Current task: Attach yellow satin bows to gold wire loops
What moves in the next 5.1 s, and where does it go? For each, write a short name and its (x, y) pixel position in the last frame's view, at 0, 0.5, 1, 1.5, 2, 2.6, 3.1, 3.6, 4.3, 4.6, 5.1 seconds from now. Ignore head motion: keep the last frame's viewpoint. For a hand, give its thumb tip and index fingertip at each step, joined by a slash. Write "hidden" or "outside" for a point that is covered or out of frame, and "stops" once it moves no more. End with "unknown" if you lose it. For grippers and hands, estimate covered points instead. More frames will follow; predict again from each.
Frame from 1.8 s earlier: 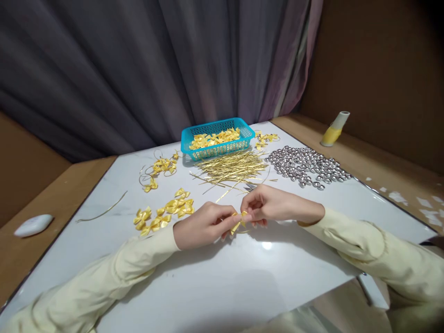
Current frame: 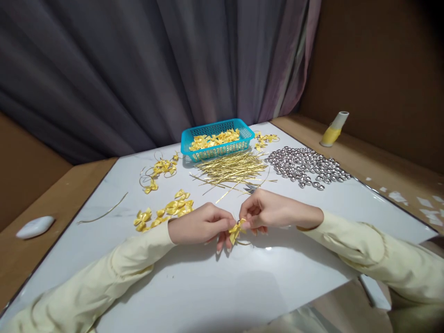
left hand: (240, 225)/(233, 245) (243, 239)/(235, 238) (235, 241)/(233, 244) (241, 242)/(233, 257) (235, 229)/(228, 245) (236, 228)/(233, 240) (234, 229)/(234, 238) (234, 227)/(232, 238) (235, 227)/(231, 237) (236, 227)/(233, 237) (236, 224)/(239, 238)
right hand: (246, 229)/(249, 231) (248, 228)/(248, 231) (251, 233)/(248, 238) (252, 236)/(249, 242) (238, 226)/(244, 230) (239, 228)/(243, 232) (239, 227)/(244, 231) (236, 227)/(239, 219) (242, 224)/(241, 228) (247, 220)/(240, 229) (246, 220)/(242, 229)

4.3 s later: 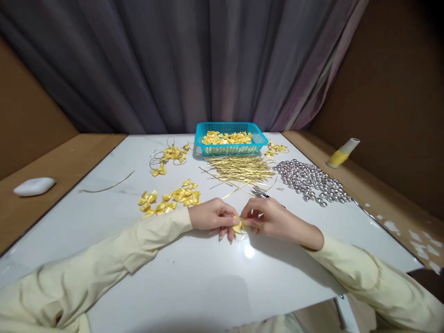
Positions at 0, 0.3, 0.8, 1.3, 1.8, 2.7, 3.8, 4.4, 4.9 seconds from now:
right hand: (248, 222)/(247, 225) (254, 219)/(246, 226) (253, 219)/(248, 227) (250, 220)/(249, 225) (248, 222)/(249, 226) (247, 221)/(249, 227) (250, 222)/(252, 227) (250, 222)/(250, 227) (252, 223)/(252, 216)

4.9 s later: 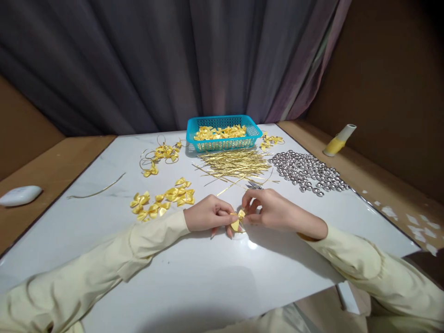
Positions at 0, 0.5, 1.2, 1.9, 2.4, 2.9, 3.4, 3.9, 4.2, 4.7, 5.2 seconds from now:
yellow satin bow with gold loop: (238, 219) (240, 221) (239, 224) (238, 227) (238, 220) (235, 207) (232, 204) (230, 205) (229, 205) (233, 210) (217, 210)
left hand: (240, 219)/(237, 229) (240, 221)/(239, 230) (240, 223)/(237, 232) (240, 222)/(237, 233) (236, 219)/(234, 230) (235, 209)/(232, 219) (231, 210)/(226, 218) (228, 211)/(223, 218) (226, 210)/(221, 219) (231, 216)/(225, 224) (213, 212)/(209, 223)
right hand: (247, 220)/(246, 213) (248, 223)/(246, 216) (243, 223)/(244, 220) (245, 220)/(242, 213) (244, 214)/(244, 207) (238, 214)/(238, 217) (241, 213)/(239, 219) (248, 196)/(254, 210) (260, 179)/(262, 195) (266, 168)/(273, 186) (230, 210)/(227, 193)

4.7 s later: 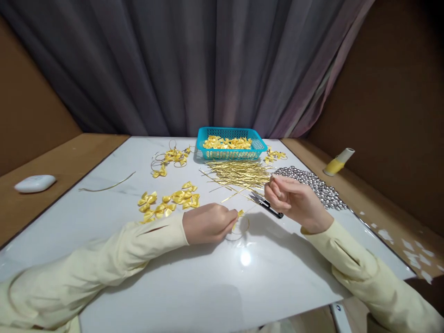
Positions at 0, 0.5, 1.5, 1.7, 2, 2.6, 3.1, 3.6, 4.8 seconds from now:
yellow satin bow with gold loop: (238, 216) (224, 215) (208, 204) (197, 197) (208, 182) (222, 174) (230, 180) (226, 172) (197, 156)
left hand: (236, 222)/(229, 229) (220, 216)/(215, 227) (205, 204)/(201, 216) (193, 197)/(192, 209) (204, 180)/(199, 194) (218, 172)/(220, 183) (230, 181)/(228, 193) (224, 172)/(224, 184) (200, 156)/(199, 164)
right hand: (274, 180)/(279, 196) (237, 215)/(235, 199) (221, 190)/(238, 196) (208, 178)/(224, 194) (223, 170)/(238, 186) (232, 186)/(249, 200) (228, 198)/(247, 212) (232, 196)/(236, 213) (243, 220)/(232, 209)

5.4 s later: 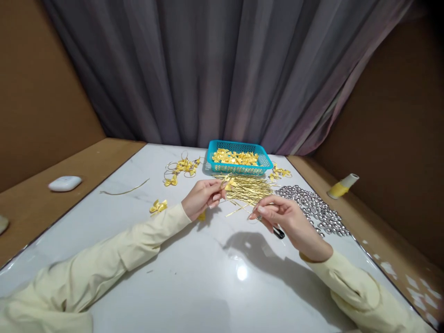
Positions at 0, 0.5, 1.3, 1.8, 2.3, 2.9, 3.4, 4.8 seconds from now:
yellow satin bow with gold loop: (229, 184) (243, 203) (247, 211) (248, 216) (248, 217) (248, 214) stops
left hand: (229, 185)/(228, 193) (241, 203)/(241, 211) (244, 213)/(243, 222) (245, 217)/(242, 226) (247, 218)/(244, 227) (245, 213)/(244, 223) stops
right hand: (260, 210)/(259, 211) (254, 210)/(251, 210) (267, 220)/(261, 226) (266, 220)/(259, 227) (264, 220)/(257, 226) (260, 221)/(260, 225) (262, 221)/(265, 230) (259, 221)/(263, 231)

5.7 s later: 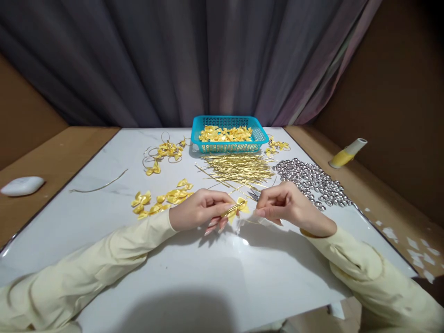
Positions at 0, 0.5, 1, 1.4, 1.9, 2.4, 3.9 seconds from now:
yellow satin bow with gold loop: (239, 207) (240, 209) (240, 212) (240, 210) (239, 204) (228, 183) (235, 196)
left hand: (235, 206)/(234, 218) (235, 208)/(235, 220) (235, 210)/(236, 221) (236, 209)/(235, 220) (235, 203)/(236, 214) (228, 184)/(229, 192) (234, 198)/(235, 211)
right hand: (256, 214)/(264, 220) (251, 218)/(261, 222) (251, 220)/(261, 224) (251, 217)/(259, 222) (251, 215)/(261, 221) (240, 237)/(246, 239) (256, 210)/(260, 213)

